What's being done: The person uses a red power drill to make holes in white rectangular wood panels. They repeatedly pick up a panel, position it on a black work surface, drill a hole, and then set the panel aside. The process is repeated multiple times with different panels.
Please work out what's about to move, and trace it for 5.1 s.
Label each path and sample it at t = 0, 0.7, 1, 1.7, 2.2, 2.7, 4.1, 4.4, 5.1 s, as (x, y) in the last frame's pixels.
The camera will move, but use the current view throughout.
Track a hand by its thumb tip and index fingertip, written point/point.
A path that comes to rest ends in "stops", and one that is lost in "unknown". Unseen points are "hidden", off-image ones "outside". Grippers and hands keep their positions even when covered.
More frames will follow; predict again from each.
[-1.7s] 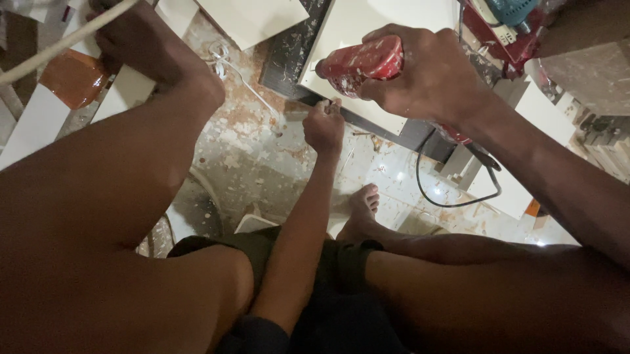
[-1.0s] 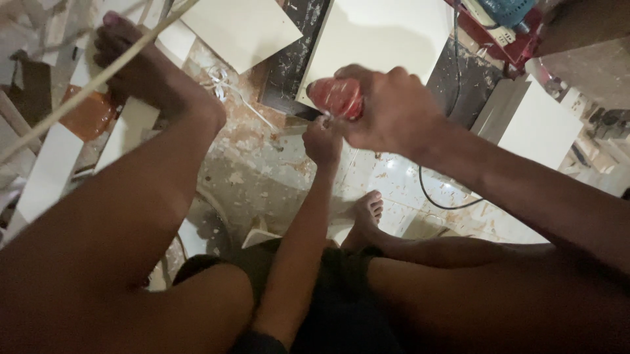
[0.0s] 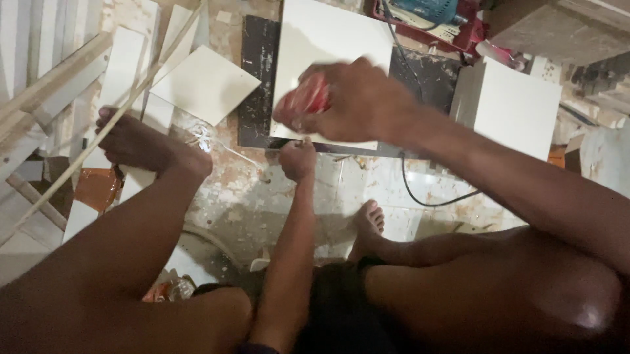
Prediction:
red power drill: (306, 100) (441, 137) (438, 138) (433, 144) stops
white wood panel: (333, 59) (329, 76) (315, 77) (318, 76) (356, 75) (452, 117) (533, 126) stops
white wood panel: hidden (527, 299) (527, 299) (527, 299) (527, 299) (527, 299) (528, 301) (546, 320) (536, 143)
left hand: (304, 135)/(301, 141) (298, 115)/(275, 126) (265, 113)/(259, 114) (270, 106)/(260, 131) unknown
right hand: (298, 118)/(304, 88) (459, 142)/(444, 132) (452, 143)/(441, 135) (369, 132)/(383, 126) (426, 101)/(404, 117) (583, 176)/(546, 173) (499, 350)/(475, 349) outside/(509, 349) (577, 232)/(614, 213)

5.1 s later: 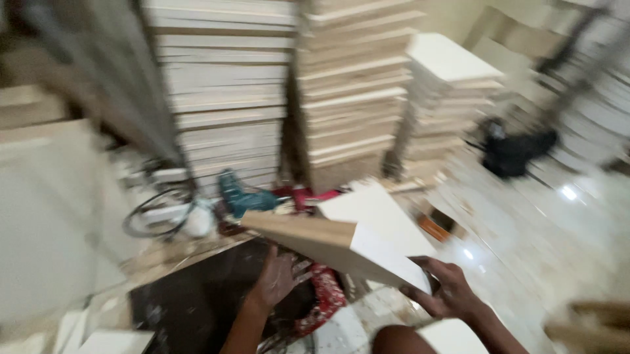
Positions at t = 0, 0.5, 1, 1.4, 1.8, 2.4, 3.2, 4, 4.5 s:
white wood panel: (335, 251) (228, 299) (219, 292) (218, 284) (221, 281) (227, 289) stops
left hand: (274, 244)/(300, 244) (185, 317)/(164, 299) (182, 304)/(164, 295) (162, 291)/(152, 287) outside outside outside outside outside
right hand: (403, 290)/(407, 261) (273, 250)/(269, 243) (271, 257)/(261, 240) (265, 259)/(263, 238) (277, 333)/(285, 311) (290, 316)/(296, 311) (293, 319)/(298, 314) (298, 317)/(301, 314) (334, 296)/(346, 306)

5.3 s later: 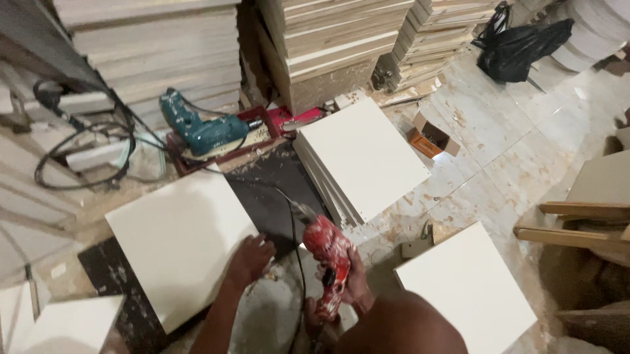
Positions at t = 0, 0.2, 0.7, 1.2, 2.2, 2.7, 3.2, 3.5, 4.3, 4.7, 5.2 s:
red power drill: (329, 254) (331, 221) (284, 243) (284, 243) (284, 258) (279, 262) (275, 258) (277, 250) (277, 239) (274, 251) (278, 241)
white wood panel: (185, 244) (174, 258) (150, 283) (146, 282) (132, 269) (139, 256) (153, 264) (164, 269) (161, 266) (150, 257) (137, 252)
left hand: (268, 263)/(273, 249) (270, 269)/(272, 247) (227, 301)/(218, 263) (227, 299)/(220, 263) (228, 295)/(215, 261) (226, 298)/(216, 261) (230, 297)/(233, 267) (231, 294)/(235, 268) (229, 294)/(232, 266) (231, 293)/(231, 265) (229, 292)/(230, 260)
right hand: (352, 247)/(324, 248) (349, 223)/(339, 215) (272, 279)/(265, 243) (269, 276)/(266, 242) (279, 285)/(277, 252) (278, 284)/(270, 251) (262, 283)/(256, 247) (265, 282)/(264, 255) (262, 269)/(262, 239) (259, 271)/(262, 244) (267, 261)/(266, 230)

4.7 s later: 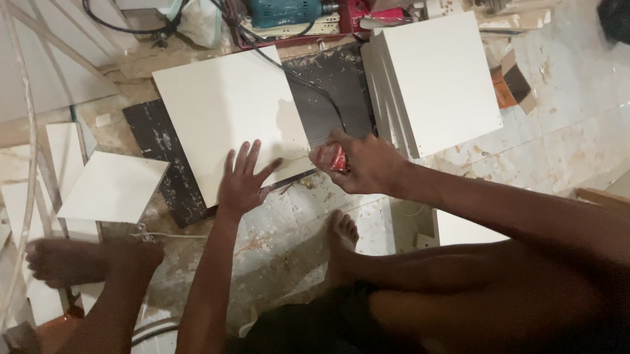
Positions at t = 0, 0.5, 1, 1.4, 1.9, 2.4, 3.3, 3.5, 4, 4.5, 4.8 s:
red power drill: (332, 157) (331, 147) (330, 150) (352, 126) (239, 196) (191, 230) (188, 223) (192, 214) (186, 219) (180, 223) (184, 212)
white wood panel: (234, 124) (220, 115) (248, 144) (251, 156) (218, 168) (196, 166) (151, 161) (161, 152) (154, 190) (176, 179) (187, 166)
left hand: (273, 186)/(282, 159) (270, 184)/(282, 154) (274, 186)/(287, 163) (306, 177)/(284, 146) (277, 193)/(277, 200) (252, 186)/(256, 186) (243, 191)/(247, 196) (251, 209)/(254, 213) (246, 183)/(246, 188) (254, 193)/(260, 195) (252, 192)/(261, 192)
right hand: (328, 172)/(332, 146) (330, 165)/(333, 133) (323, 160)/(330, 136) (335, 147)/(346, 119) (244, 222)/(232, 183) (203, 248)/(185, 216) (201, 241)/(187, 210) (204, 233)/(189, 206) (192, 237)/(178, 204) (185, 244)/(173, 205) (186, 236)/(179, 195)

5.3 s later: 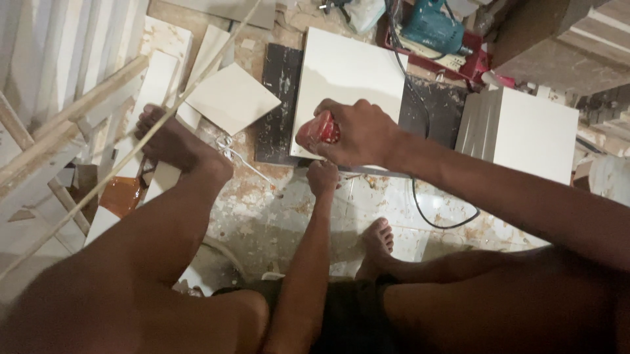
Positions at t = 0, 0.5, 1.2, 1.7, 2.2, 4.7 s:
red power drill: (320, 130) (315, 131) (313, 127) (314, 126) (467, 95) (446, 184)
white wood panel: (350, 90) (353, 84) (353, 82) (357, 88) (353, 109) (482, 131)
left hand: (326, 162)/(330, 167) (330, 155)/(333, 159) (330, 163)/(329, 168) (334, 164)/(328, 168) (327, 160)/(327, 169) (416, 169)/(391, 153)
right hand: (313, 147)/(319, 117) (320, 150)/(321, 121) (313, 143)/(314, 117) (309, 139)/(312, 116) (461, 90)/(466, 75) (580, 186)/(560, 185)

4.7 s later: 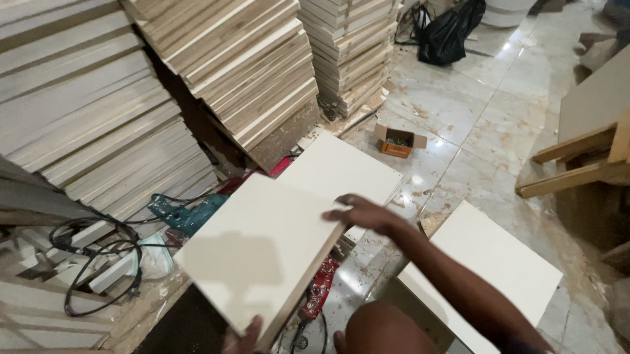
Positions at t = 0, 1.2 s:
white wood panel: (261, 254) (332, 175)
left hand: (276, 308)/(261, 311) (377, 252)/(364, 246)
right hand: (328, 215)/(338, 207) (418, 173)/(416, 160)

